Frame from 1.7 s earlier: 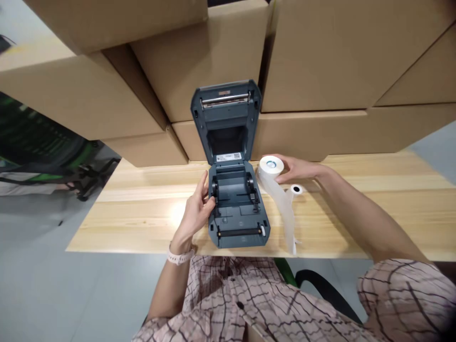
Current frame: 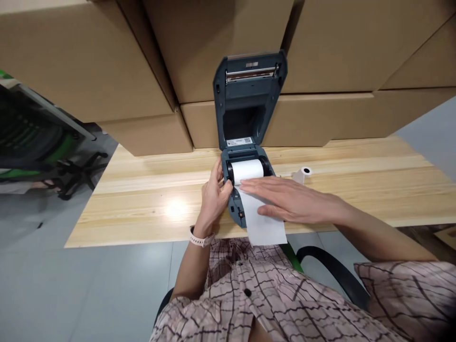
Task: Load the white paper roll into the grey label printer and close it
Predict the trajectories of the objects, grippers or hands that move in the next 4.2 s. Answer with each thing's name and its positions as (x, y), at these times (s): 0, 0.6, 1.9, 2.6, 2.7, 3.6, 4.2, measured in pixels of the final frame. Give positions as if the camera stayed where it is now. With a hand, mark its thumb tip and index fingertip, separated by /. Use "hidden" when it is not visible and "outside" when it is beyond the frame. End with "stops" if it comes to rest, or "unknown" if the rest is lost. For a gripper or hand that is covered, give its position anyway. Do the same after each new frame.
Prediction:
grey label printer: (246, 166) (247, 165) (260, 173) (256, 188) (257, 187) stops
left hand: (229, 181)/(221, 155) (228, 179)/(226, 160) (262, 249)/(284, 240) (241, 194)/(214, 175) (242, 195)/(216, 175) unknown
right hand: (255, 211)/(236, 190) (249, 231)/(237, 205) (305, 95)/(268, 98) (286, 209)/(259, 197) (288, 208)/(259, 196) (272, 209)/(256, 193) (293, 209)/(286, 184)

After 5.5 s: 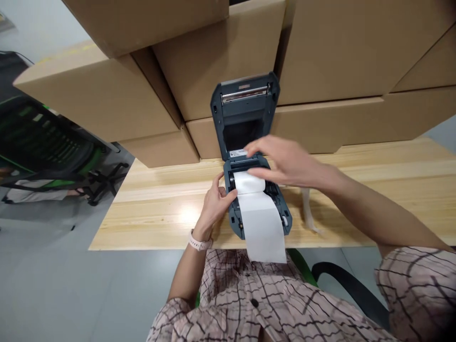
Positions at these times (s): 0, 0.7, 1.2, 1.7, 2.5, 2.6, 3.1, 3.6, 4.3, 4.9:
large white paper roll: (249, 182) (312, 173) (285, 160) (282, 163) stops
small white paper roll: (311, 183) (311, 183) (311, 183) (311, 183) (249, 194) (249, 195) (249, 194) (251, 194) (252, 192) (255, 195)
left hand: (236, 190)/(225, 174) (231, 194)/(228, 173) (231, 193)/(227, 173) (232, 193)/(226, 173) (233, 194)/(228, 172) (233, 194)/(228, 172) (234, 192)/(228, 172) (240, 187)/(228, 164) (239, 187)/(229, 164) (277, 259)/(279, 224)
right hand: (250, 167)/(245, 153) (308, 199)/(273, 141) (283, 170)/(276, 148) (316, 180)/(300, 161) (246, 199)/(236, 187) (247, 199)/(235, 183) (257, 224)/(248, 217) (255, 224)/(250, 218) (255, 225)/(249, 217) (296, 107)/(289, 87)

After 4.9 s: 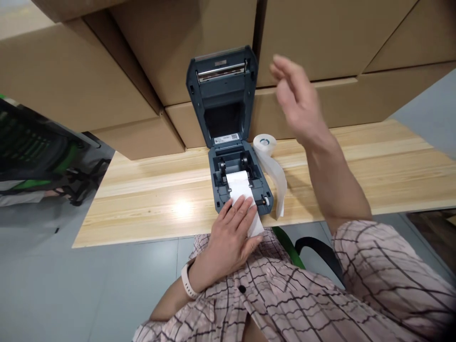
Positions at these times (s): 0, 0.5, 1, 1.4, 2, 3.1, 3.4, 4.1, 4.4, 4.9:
grey label printer: (234, 159) (239, 170) (240, 176) (241, 175) (242, 178) (238, 180) (241, 178) (233, 158) stops
left hand: (259, 235)/(259, 203) (241, 261)/(251, 240) (227, 191)/(211, 172) (227, 192)/(216, 173) (227, 194)/(213, 175) (233, 224)/(235, 236) (202, 210)/(206, 215) (223, 177)/(211, 166) (225, 175)/(213, 162) (218, 178)/(211, 156)
right hand: (272, 84)/(266, 63) (292, 121)/(247, 118) (255, 196)/(265, 158) (257, 198)/(266, 160) (256, 199)/(268, 162) (241, 210)/(234, 189) (275, 208)/(265, 165) (237, 48)/(229, 6) (232, 107)/(226, 94) (234, 180)/(228, 180)

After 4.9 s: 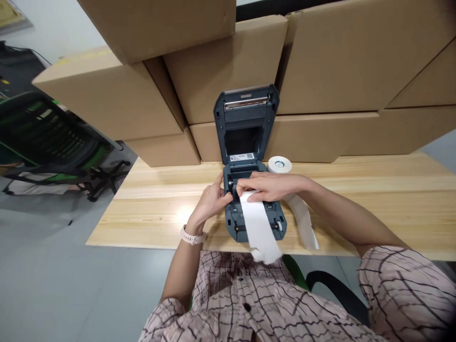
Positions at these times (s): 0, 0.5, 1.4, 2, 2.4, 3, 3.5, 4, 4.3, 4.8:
grey label printer: (249, 177) (248, 176) (248, 178) (246, 178) (246, 178) (245, 180) (247, 180) (252, 184) (248, 177) (255, 206)
large white paper roll: (279, 168) (279, 168) (281, 166) (248, 185) stops
small white paper roll: (250, 195) (341, 194) (317, 193) stops
left hand: (231, 195)/(226, 172) (229, 195)/(223, 172) (230, 195)/(224, 173) (229, 195)/(226, 172) (229, 196)/(225, 172) (231, 195)/(226, 171) (231, 195)/(230, 171) (262, 233)/(266, 211) (267, 247)/(271, 219) (219, 232)/(210, 213)
right hand: (248, 199)/(241, 198) (339, 201)/(328, 186) (284, 178)/(268, 166) (250, 200)/(242, 182) (247, 202)/(242, 184) (252, 228)/(239, 204) (245, 245)/(237, 217) (283, 192)/(268, 180) (279, 72)/(258, 82) (275, 212)/(265, 190)

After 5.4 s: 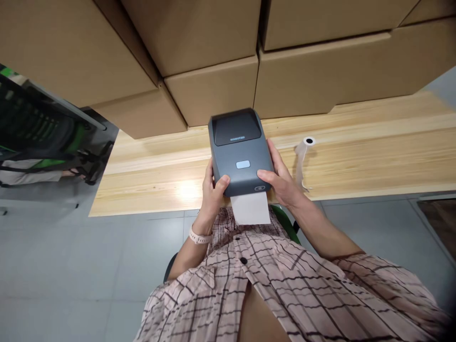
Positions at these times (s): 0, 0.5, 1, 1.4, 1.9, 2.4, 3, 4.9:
grey label printer: (240, 154) (240, 152) (239, 156) (240, 153) (240, 146) (234, 131) (236, 136) (236, 136)
large white paper roll: (235, 145) (235, 145) (235, 145) (235, 145) (235, 145) (235, 145) (236, 145) (277, 125)
small white paper roll: (308, 144) (308, 144) (308, 144) (308, 144) (308, 144) hidden hidden (294, 149)
left hand: (227, 171)/(221, 154) (246, 207)/(244, 213) (216, 195)/(221, 208) (221, 186)/(208, 163) (203, 168)/(199, 142) (219, 148)/(208, 137) (218, 158)/(219, 141) (219, 158)/(221, 139)
right hand: (255, 170)/(265, 137) (257, 167)/(266, 137) (245, 174)/(238, 165) (278, 172)/(269, 147) (294, 166)/(271, 122) (238, 13)/outside (233, 155)/(220, 134) (268, 154)/(251, 139)

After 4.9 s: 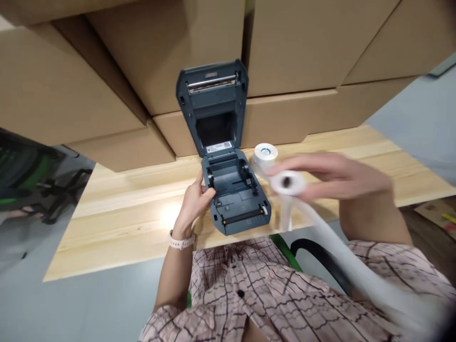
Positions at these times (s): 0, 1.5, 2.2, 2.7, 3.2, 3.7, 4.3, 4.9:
grey label printer: (228, 169) (228, 168) (227, 170) (230, 168) (232, 177) (235, 188) (236, 192) (236, 192)
small white paper roll: (287, 185) (232, 189) (232, 188) (233, 189) (233, 189) hidden hidden hidden
left hand: (213, 192)/(212, 171) (218, 185)/(200, 166) (219, 185)/(201, 165) (212, 198)/(197, 180) (193, 201)/(180, 182) (221, 198)/(209, 178) (253, 241)/(261, 245) (222, 237)/(230, 249)
right hand: (266, 194)/(246, 177) (228, 215)/(228, 207) (227, 224)/(226, 213) (262, 114)/(250, 110) unknown

